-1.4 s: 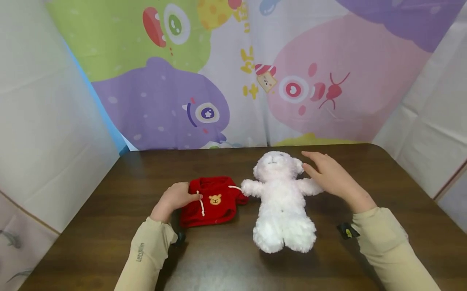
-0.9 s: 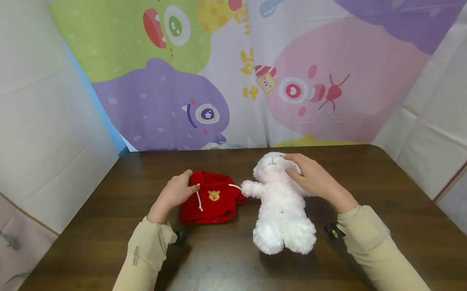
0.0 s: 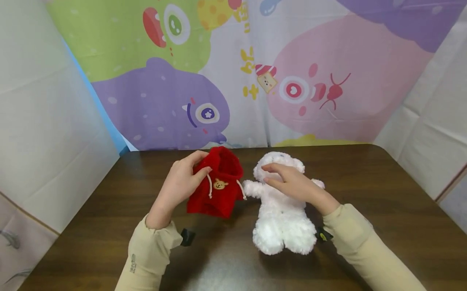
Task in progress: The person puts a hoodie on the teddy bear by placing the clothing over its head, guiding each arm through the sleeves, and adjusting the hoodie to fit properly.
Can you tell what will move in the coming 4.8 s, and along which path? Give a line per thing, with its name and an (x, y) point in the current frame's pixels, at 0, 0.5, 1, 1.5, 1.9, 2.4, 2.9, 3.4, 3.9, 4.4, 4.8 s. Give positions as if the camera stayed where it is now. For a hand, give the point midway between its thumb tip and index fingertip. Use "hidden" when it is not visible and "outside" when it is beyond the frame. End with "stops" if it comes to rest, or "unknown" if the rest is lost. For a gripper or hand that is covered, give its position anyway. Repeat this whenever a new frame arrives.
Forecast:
red toy hoodie: (217, 183) (228, 171) (240, 165) (248, 167) (258, 173) (266, 170) (273, 170) (273, 171) (260, 178) (255, 181) (256, 181)
white teddy bear: (282, 204) (282, 204) (282, 204) (282, 204) (282, 204) (282, 204) (282, 204) (281, 209) (267, 222) (261, 225) (261, 224)
left hand: (210, 161) (216, 152) (221, 151) (224, 151) (236, 156) (240, 157) (246, 163) (252, 170) (240, 175) (232, 179) (229, 178)
right hand: (259, 172) (247, 177) (254, 162) (261, 154) (267, 152) (277, 150) (288, 156) (283, 157) (268, 163) (267, 171) (271, 175)

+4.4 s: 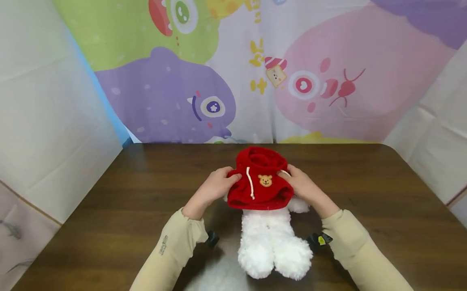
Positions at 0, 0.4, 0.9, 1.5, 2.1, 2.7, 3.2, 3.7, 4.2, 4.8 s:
left hand: (237, 177) (234, 175) (230, 176) (227, 174) (227, 172) (225, 169) (222, 167) (223, 167) (220, 165) (233, 176)
right hand: (273, 169) (278, 173) (283, 171) (293, 167) (290, 169) (296, 167) (295, 166) (292, 170) (298, 169) (299, 160)

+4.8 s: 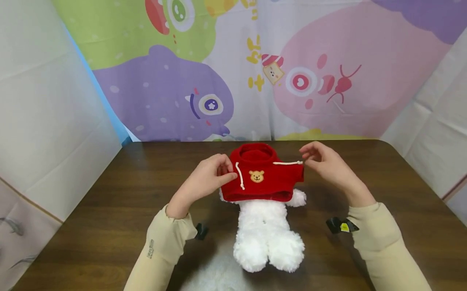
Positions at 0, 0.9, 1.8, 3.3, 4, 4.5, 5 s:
red toy hoodie: (258, 174) (258, 172) (254, 156) (257, 133) (257, 148) stops
white teddy bear: (263, 219) (263, 219) (263, 219) (263, 219) (263, 219) (266, 208) (266, 210)
left hand: (231, 172) (236, 182) (231, 147) (239, 131) (240, 160) (244, 159) unknown
right hand: (296, 156) (280, 182) (276, 145) (274, 135) (272, 160) (270, 162) (264, 162)

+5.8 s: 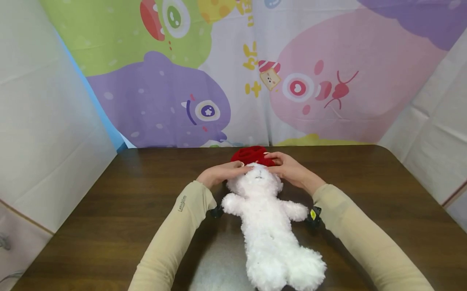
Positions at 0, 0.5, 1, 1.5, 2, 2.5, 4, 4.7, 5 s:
white teddy bear: (266, 223) (267, 223) (270, 225) (269, 226) (268, 226) (269, 225) (267, 226) (257, 225) (254, 226)
left hand: (247, 169) (244, 163) (247, 171) (248, 174) (239, 178) (237, 177) (235, 183) (235, 171) (236, 173)
right hand: (261, 162) (261, 167) (258, 176) (261, 176) (263, 179) (267, 176) (260, 176) (270, 167) (271, 171)

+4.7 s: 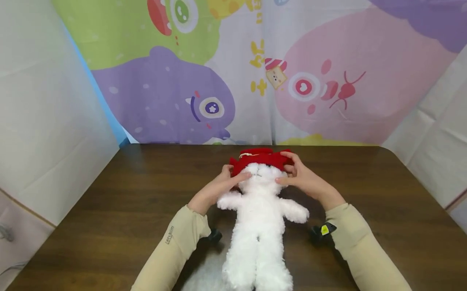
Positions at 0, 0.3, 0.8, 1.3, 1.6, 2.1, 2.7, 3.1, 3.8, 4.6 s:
white teddy bear: (260, 224) (257, 224) (259, 224) (256, 219) (254, 218) (261, 219) (264, 217) (269, 219) (278, 221) (278, 221)
left hand: (238, 169) (239, 171) (245, 172) (239, 168) (237, 167) (240, 169) (245, 174) (251, 169) (263, 170) (260, 174)
right hand: (274, 166) (275, 170) (272, 170) (270, 173) (267, 181) (270, 178) (272, 164) (265, 161) (274, 165) (272, 170)

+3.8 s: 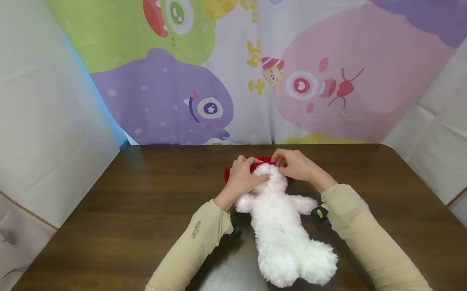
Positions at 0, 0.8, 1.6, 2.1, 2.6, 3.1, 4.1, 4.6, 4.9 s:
red toy hoodie: (259, 162) (260, 163) (261, 168) (261, 170) (261, 170) (258, 172) (258, 170) (260, 173) (261, 172)
left hand: (262, 169) (259, 174) (252, 175) (248, 183) (250, 190) (250, 197) (251, 192) stops
right hand: (272, 165) (271, 169) (265, 188) (267, 192) (264, 189) (265, 187) (262, 181) (268, 192) (268, 190)

